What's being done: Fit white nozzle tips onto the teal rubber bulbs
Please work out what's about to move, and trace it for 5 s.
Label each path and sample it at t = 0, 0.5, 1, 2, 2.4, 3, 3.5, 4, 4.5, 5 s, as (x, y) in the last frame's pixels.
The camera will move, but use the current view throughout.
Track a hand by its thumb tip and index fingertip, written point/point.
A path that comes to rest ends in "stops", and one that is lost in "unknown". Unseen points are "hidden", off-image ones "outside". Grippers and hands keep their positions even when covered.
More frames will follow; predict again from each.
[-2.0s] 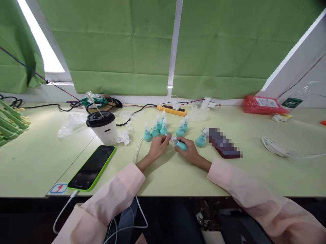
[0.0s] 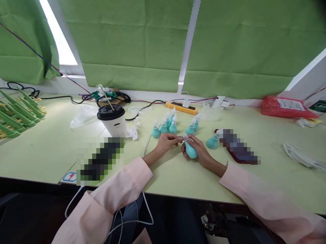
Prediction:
left hand: (184, 138)/(184, 141) (183, 138)/(184, 138) (184, 139)/(186, 140) (180, 142)/(181, 144) (182, 142)/(181, 145) (186, 140)/(183, 137) (182, 142)/(182, 143) (184, 139)/(183, 139) (182, 136)/(184, 137) (175, 143)/(180, 144)

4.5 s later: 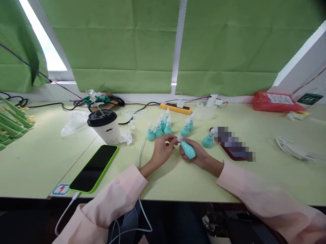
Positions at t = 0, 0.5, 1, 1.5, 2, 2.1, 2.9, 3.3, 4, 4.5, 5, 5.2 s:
teal rubber bulb: (188, 150) (189, 152) (185, 154) (187, 149) (183, 146) (183, 146) (184, 143) stops
teal rubber bulb: (208, 142) (208, 142) (208, 142) (208, 142) (208, 142) (208, 142) (208, 141) (199, 125) (201, 180) (198, 178) (196, 172) (191, 168)
white nozzle tip: (214, 130) (214, 130) (214, 130) (214, 130) (214, 130) (214, 130) (215, 128) (224, 121) (182, 158) (177, 147) (170, 142) hidden
clear plastic nozzle collar: (180, 140) (179, 143) (174, 139) (169, 135) (170, 143) (170, 144) (178, 153) (179, 154) hidden hidden hidden hidden
clear plastic nozzle collar: (212, 135) (212, 135) (212, 135) (212, 135) (212, 135) (212, 135) (213, 126) (213, 123) (189, 165) (186, 162) (187, 156) (185, 151)
left hand: (176, 138)/(178, 139) (170, 146)/(176, 146) (183, 145)/(175, 155) (168, 129)/(163, 138) (174, 147)/(172, 143) (174, 149)/(173, 144) (176, 156)/(175, 152) (172, 155)/(172, 157) (187, 149)/(175, 159) (179, 139)/(170, 152) (173, 143)/(171, 140) (181, 148)/(181, 143)
right hand: (185, 137)/(180, 142) (184, 144)/(179, 146) (176, 157)/(176, 157) (183, 147)/(182, 147) (181, 145)/(182, 140) (181, 145)/(182, 139) (205, 135)/(210, 132) (204, 126)/(205, 121) (185, 176)/(189, 180) (183, 173)/(188, 175) (185, 166)/(185, 164) (181, 161)/(182, 160)

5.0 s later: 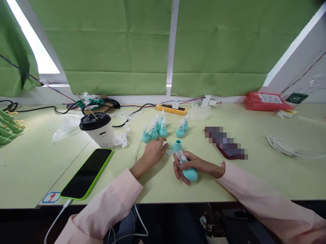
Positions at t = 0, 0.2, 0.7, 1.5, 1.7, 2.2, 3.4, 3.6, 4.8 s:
teal rubber bulb: (190, 174) (185, 170) (184, 166) (182, 163) (182, 163) (182, 163) (182, 164) (182, 165) (184, 162)
clear plastic nozzle collar: (181, 157) (180, 152) (182, 149) (183, 148) (183, 148) (183, 148) (182, 148) (182, 148) (183, 155)
left hand: (168, 144)/(167, 142) (175, 150)/(175, 145) (178, 153)/(182, 149) (179, 155)/(181, 155) (178, 155)/(180, 155) (178, 150)/(178, 150) (180, 153)/(180, 156) (180, 154)/(180, 155) (161, 142)/(166, 142)
right hand: (180, 168)/(179, 166) (175, 162)/(176, 161) (175, 156)/(177, 156) (178, 155)/(181, 154) (178, 155)/(182, 154) (177, 154)/(179, 154) (177, 155)/(180, 155) (176, 155)/(178, 155) (174, 164)/(177, 166)

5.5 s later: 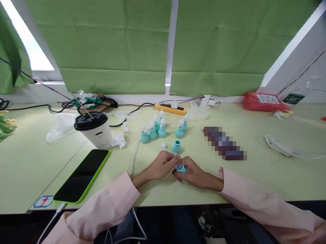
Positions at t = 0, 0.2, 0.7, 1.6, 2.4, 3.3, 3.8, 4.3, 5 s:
teal rubber bulb: (182, 171) (187, 164) (187, 143) stops
teal rubber bulb: (145, 138) (145, 138) (145, 138) (154, 138) (180, 168) (183, 161) stops
white nozzle tip: (144, 127) (144, 127) (144, 127) (144, 131) (155, 144) hidden hidden hidden hidden
clear plastic nozzle collar: (179, 165) (166, 148) (167, 154) stops
clear plastic nozzle collar: hidden hidden (144, 132) (148, 133) (168, 160) (170, 155) stops
left hand: (180, 157)/(169, 166) (167, 142)/(160, 153) (166, 158)/(167, 153) (153, 134)/(147, 130) (159, 136)/(150, 149) (169, 160)/(174, 155) (169, 158)/(169, 158) (167, 158)/(167, 158) (156, 143)/(156, 147)
right hand: (177, 173)/(182, 178) (177, 168)/(186, 173) (187, 140)/(184, 139) (182, 156)/(193, 146) (176, 170)/(172, 161) (175, 163)/(177, 157) (175, 161)/(179, 159) stops

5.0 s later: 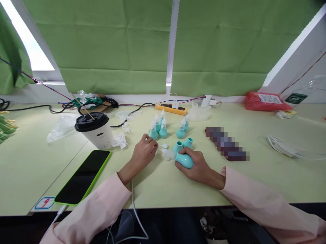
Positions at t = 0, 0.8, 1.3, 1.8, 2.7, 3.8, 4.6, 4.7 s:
teal rubber bulb: (184, 161) (180, 167) (179, 174) (186, 159) (194, 139) stops
teal rubber bulb: (153, 134) (153, 134) (153, 134) (153, 134) (154, 136) (183, 171) (186, 160) (186, 160)
white nozzle tip: (153, 124) (153, 124) (153, 124) (153, 124) (153, 124) (163, 145) hidden hidden
clear plastic nozzle collar: (171, 155) (168, 163) (163, 159) (149, 144) (150, 147) hidden hidden hidden
clear plastic nozzle collar: (153, 128) (153, 128) (153, 128) (153, 128) hidden (172, 165) (176, 153) (177, 153)
left hand: (156, 144)/(157, 148) (171, 155)/(164, 167) (164, 144)/(160, 162) (153, 142)/(149, 141) (155, 128)/(152, 118) (168, 138)/(160, 150) (178, 157)/(170, 155) (179, 157)/(174, 153)
right hand: (177, 162)/(180, 158) (172, 172)/(172, 163) (175, 178)/(174, 170) unknown

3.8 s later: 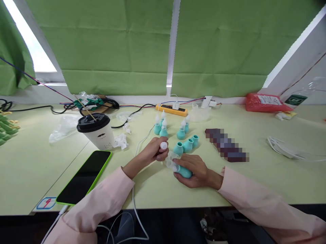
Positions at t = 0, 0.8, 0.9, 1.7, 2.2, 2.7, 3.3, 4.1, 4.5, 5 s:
teal rubber bulb: (184, 171) (186, 161) (186, 160) (186, 159) (185, 159) (187, 159) (187, 157) (185, 158) (189, 160) (185, 158)
clear plastic nozzle collar: (173, 165) (177, 154) (178, 154) (177, 152) (176, 152) (178, 151) (179, 149) (176, 152) (182, 147) (176, 150)
left hand: (169, 139)/(161, 151) (179, 158)/(171, 156) (179, 158)/(174, 154) (175, 156)/(177, 155) (169, 152)/(173, 153) (173, 153)/(174, 151) (174, 152)/(179, 147) (174, 156)/(172, 158) (167, 143)/(167, 147) (163, 140)/(164, 142)
right hand: (177, 172)/(174, 160) (179, 160)/(181, 157) (179, 159)/(180, 157) (179, 159)/(183, 161) (179, 157)/(182, 159) (180, 157)/(182, 158) (180, 156)/(183, 157) (178, 158)/(183, 162) (182, 152)/(186, 158) (178, 158)/(178, 155)

